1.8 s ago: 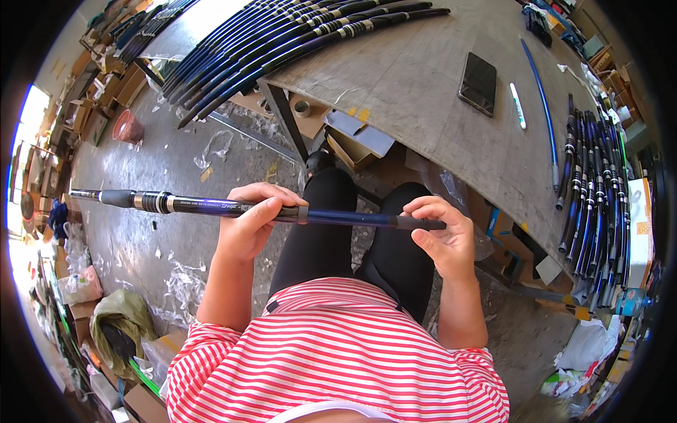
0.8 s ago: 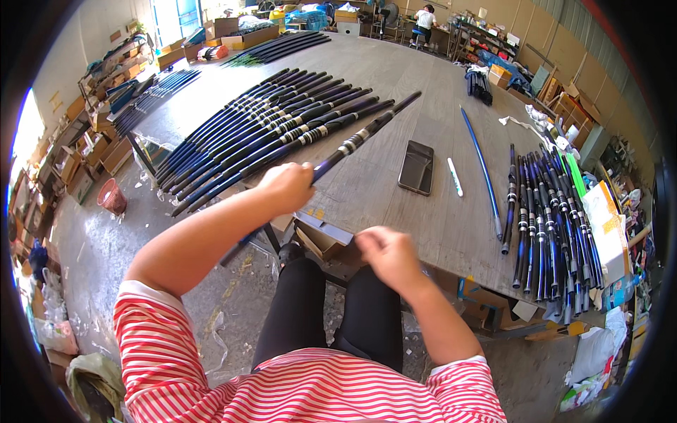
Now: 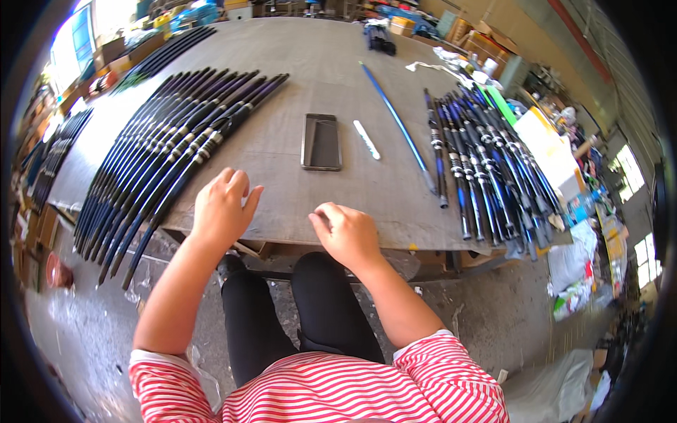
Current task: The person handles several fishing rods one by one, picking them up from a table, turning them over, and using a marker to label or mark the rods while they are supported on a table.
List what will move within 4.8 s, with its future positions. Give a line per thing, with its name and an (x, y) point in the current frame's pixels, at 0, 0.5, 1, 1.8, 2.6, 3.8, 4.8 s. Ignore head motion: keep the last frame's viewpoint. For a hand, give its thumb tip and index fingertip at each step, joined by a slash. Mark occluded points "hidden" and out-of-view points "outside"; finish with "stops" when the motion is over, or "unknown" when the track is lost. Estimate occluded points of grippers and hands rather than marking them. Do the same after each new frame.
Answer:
fishing rod handle section with silver rings: (436, 146) (436, 146) (439, 104) (110, 253) (74, 312) hidden hidden
thin blue fishing rod section: (401, 125) (401, 125) (401, 125) (401, 125) (405, 122) (217, 280) (224, 266)
left hand: (257, 189)/(239, 193) (272, 191)/(256, 201) (272, 192)/(257, 200) (299, 326)/(293, 304) (246, 317)/(233, 304) (46, 259)/(57, 261) (42, 242)/(54, 245)
right hand: (318, 216)/(326, 218) (425, 176)/(437, 169) (446, 165)/(435, 171) (308, 310)/(285, 280) (434, 166)/(435, 167) (381, 315)/(376, 311) (382, 312)/(376, 305)

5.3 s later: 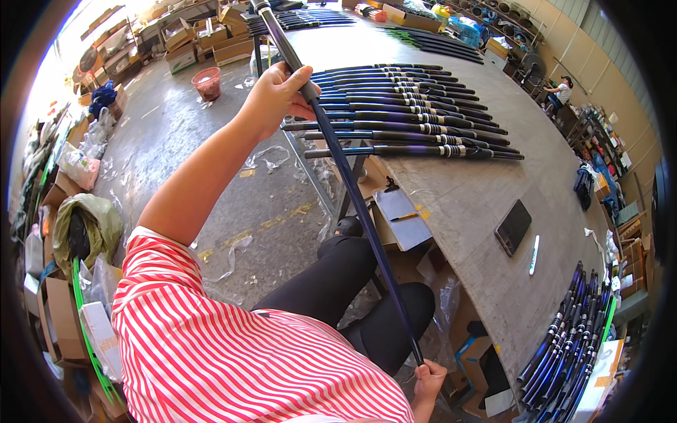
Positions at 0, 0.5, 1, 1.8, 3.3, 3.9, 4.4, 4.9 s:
fishing rod handle section with silver rings: (263, 10) (275, 5) (275, 6) (402, 35) (462, 310) (593, 268) (598, 270) (597, 238)
thin blue fishing rod section: (370, 233) (373, 233) (367, 241) (409, 294) hidden hidden hidden (422, 289)
left hand: (310, 65)/(309, 75) (318, 68)/(318, 76) (322, 74)/(320, 76) (407, 267)/(420, 229) (347, 189)/(367, 188) (410, 296)/(425, 321) (398, 301)/(398, 328) (384, 295)/(382, 312)
right hand: (421, 368)/(420, 360) (421, 371)/(417, 366) (409, 370)/(412, 372) (415, 334)/(405, 332) (532, 385)/(538, 361) (416, 312)/(427, 296) (396, 322)/(422, 300) (424, 300)/(451, 276)

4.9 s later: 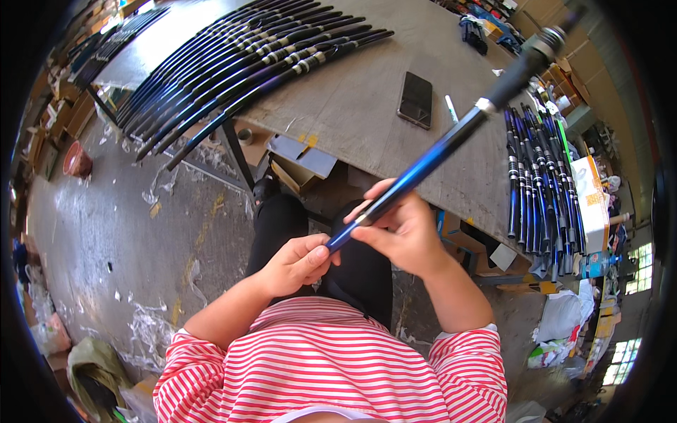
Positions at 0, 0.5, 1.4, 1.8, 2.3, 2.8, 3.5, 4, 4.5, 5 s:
fishing rod handle section with silver rings: (518, 74) (381, 48) (439, 27) (507, 27) (489, 82) (426, 73) (417, 72) stops
thin blue fishing rod section: (338, 240) hidden hidden (321, 198) (324, 183) (243, 186) (299, 189) (305, 118) (249, 158) (249, 158)
white marker pen: (452, 110) (452, 110) (452, 110) (452, 110) (452, 110) (452, 110) (452, 110) (482, 111) (508, 113) (375, 91)
black smartphone: (416, 100) (420, 93) (456, 118) stops
left hand: (320, 247)/(331, 262) (279, 228)/(284, 243) (313, 187)/(334, 209) (321, 207)/(339, 225) (188, 284)/(180, 293) (233, 221)/(208, 191) (232, 244)/(218, 271) (233, 171)/(217, 174) (304, 172)/(310, 134) (361, 113)/(351, 115)
right hand: (360, 229)/(372, 190) (386, 104)/(404, 87) (334, 182)/(329, 156) (378, 157)/(375, 131) (476, 92)/(456, 91) (391, 80)/(380, 87) (381, 81)/(375, 98) (490, 124)/(495, 128) (511, 128)/(508, 126) (384, 70)/(385, 83)

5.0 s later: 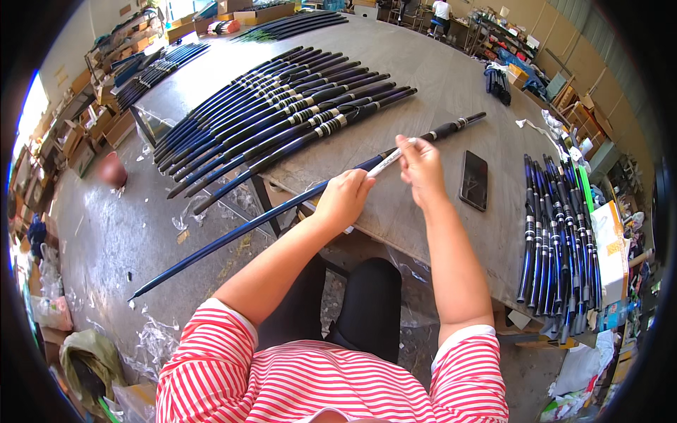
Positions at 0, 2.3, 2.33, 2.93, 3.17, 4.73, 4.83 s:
fishing rod handle section with silver rings: (435, 133) (419, 133) (420, 133) (429, 134) (429, 134) (422, 134) (423, 133)
white marker pen: (389, 160) (396, 169) (396, 169) (409, 155) (434, 174) (376, 186) (377, 186)
small white marker cap: (372, 173) (365, 199) (365, 199) (366, 193) (390, 182) (365, 199) (366, 198)
left hand: (375, 181)/(367, 181) (358, 209)/(350, 199) (359, 208)/(351, 199) (360, 200)/(355, 193) (387, 193)/(378, 190) (359, 207)/(352, 203) (359, 207)/(353, 203)
right hand: (399, 137)/(401, 151) (385, 165)/(387, 167) (385, 165)/(388, 168) (406, 149)/(400, 145) (439, 165)/(433, 165) (384, 192)/(386, 192) (384, 192)/(386, 192)

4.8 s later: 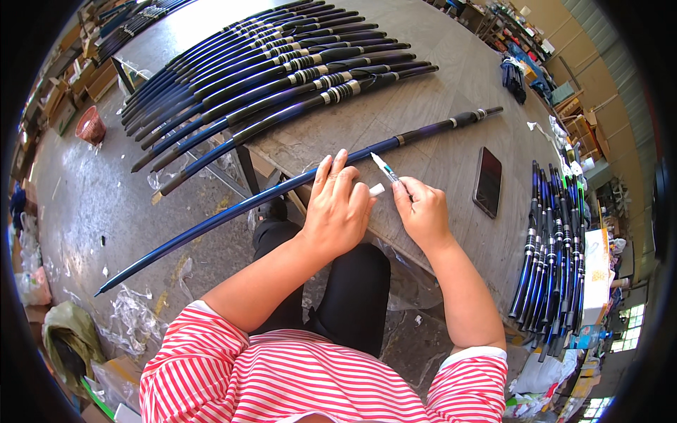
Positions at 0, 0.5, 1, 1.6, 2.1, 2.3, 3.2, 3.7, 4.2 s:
white marker pen: (390, 174) (390, 174) (391, 174) (422, 171) (455, 197) (454, 197) (421, 204) (462, 164) (471, 169)
small white marker cap: (377, 189) (376, 190) (376, 190) (380, 192) (407, 193) (408, 191) (397, 200) (449, 147) (471, 156)
left hand: (367, 198)/(361, 193) (369, 199)/(359, 194) (369, 199)/(359, 193) (363, 197)/(361, 192) (381, 190)/(387, 179) (382, 192)/(389, 180) (379, 204)/(380, 193) (379, 186)/(381, 157) (163, 246)/(161, 235)
right hand: (397, 184)/(399, 183) (396, 185)/(398, 184) (396, 184)/(398, 183) (423, 177)/(420, 167) (445, 184)/(445, 184) (444, 183)/(445, 184) (406, 205)/(410, 204) (456, 169)/(456, 168) (452, 175)/(459, 173)

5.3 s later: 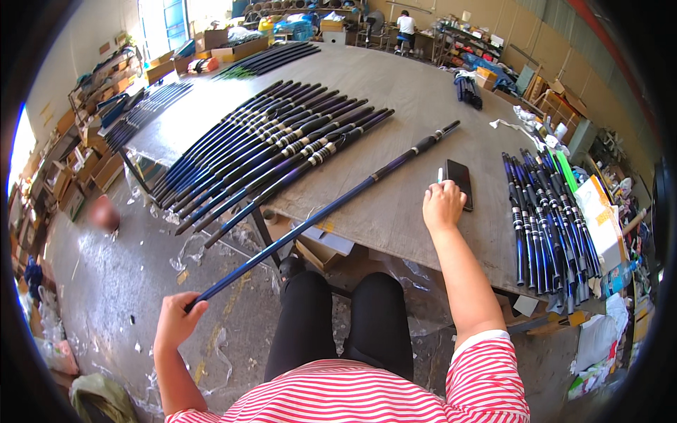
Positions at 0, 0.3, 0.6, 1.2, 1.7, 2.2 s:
fishing rod handle section with silver rings: (416, 150) (420, 151) (421, 149) (515, 116) (605, 130) (602, 86)
thin blue fishing rod section: (282, 242) (290, 250) (293, 259) (365, 273) (434, 294) (362, 310)
left hand: (204, 302)/(198, 307) (203, 326)/(195, 331) (200, 343)/(194, 346) (262, 361)/(251, 367) (282, 360)/(274, 370) (319, 321)/(315, 350)
right hand: (429, 193)/(433, 189) (401, 182)/(404, 185) (389, 170)/(383, 174) (510, 147)/(492, 154) (601, 187)/(589, 203) (530, 237)/(485, 279)

